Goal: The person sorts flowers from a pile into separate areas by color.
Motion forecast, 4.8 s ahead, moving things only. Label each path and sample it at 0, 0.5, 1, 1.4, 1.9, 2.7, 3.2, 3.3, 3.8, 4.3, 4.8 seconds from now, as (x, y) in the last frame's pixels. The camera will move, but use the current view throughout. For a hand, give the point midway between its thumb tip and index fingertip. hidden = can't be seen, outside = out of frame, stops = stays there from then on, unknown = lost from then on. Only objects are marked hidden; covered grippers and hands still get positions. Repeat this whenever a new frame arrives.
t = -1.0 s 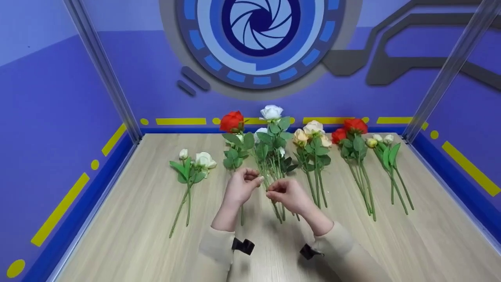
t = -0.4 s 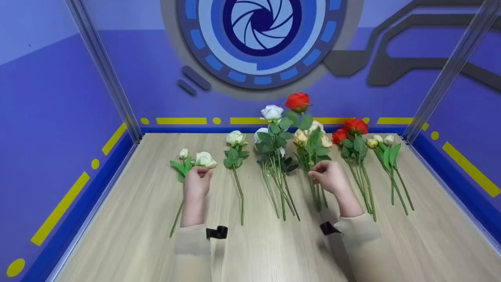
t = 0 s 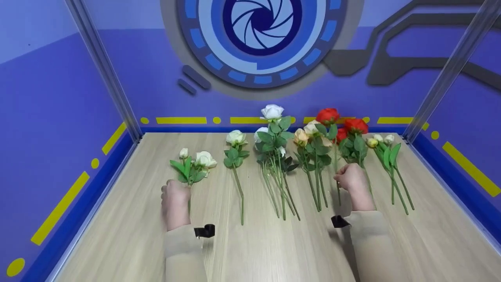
red rose: (333, 146) (347, 159) (349, 163) stops
white tulip: (188, 179) (188, 179) (188, 179) (187, 179) (184, 178) (189, 163) (212, 144) (219, 143) (246, 146) (253, 148) (284, 135)
left hand: (186, 190) (185, 201) (191, 202) (187, 203) (186, 202) (190, 185) (219, 171) (227, 170) (260, 175) (267, 177) (233, 171)
right hand: (338, 181) (354, 191) (358, 192) (359, 194) (359, 195) (351, 185) (317, 178) (306, 177) (264, 194) (266, 196) (294, 177)

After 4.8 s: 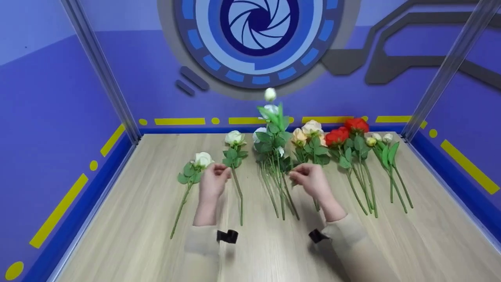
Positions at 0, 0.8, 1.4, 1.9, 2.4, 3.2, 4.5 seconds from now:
white tulip: (282, 136) (384, 141) (390, 162) stops
cream rose: (190, 184) (190, 184) (191, 182) (193, 175) (197, 163) (230, 157) (241, 175)
left hand: (232, 171) (182, 200) (188, 203) (197, 194) (205, 182) (236, 174) (243, 193)
right hand: (292, 177) (379, 175) (391, 191) (398, 199) (390, 176) (248, 194) (246, 204)

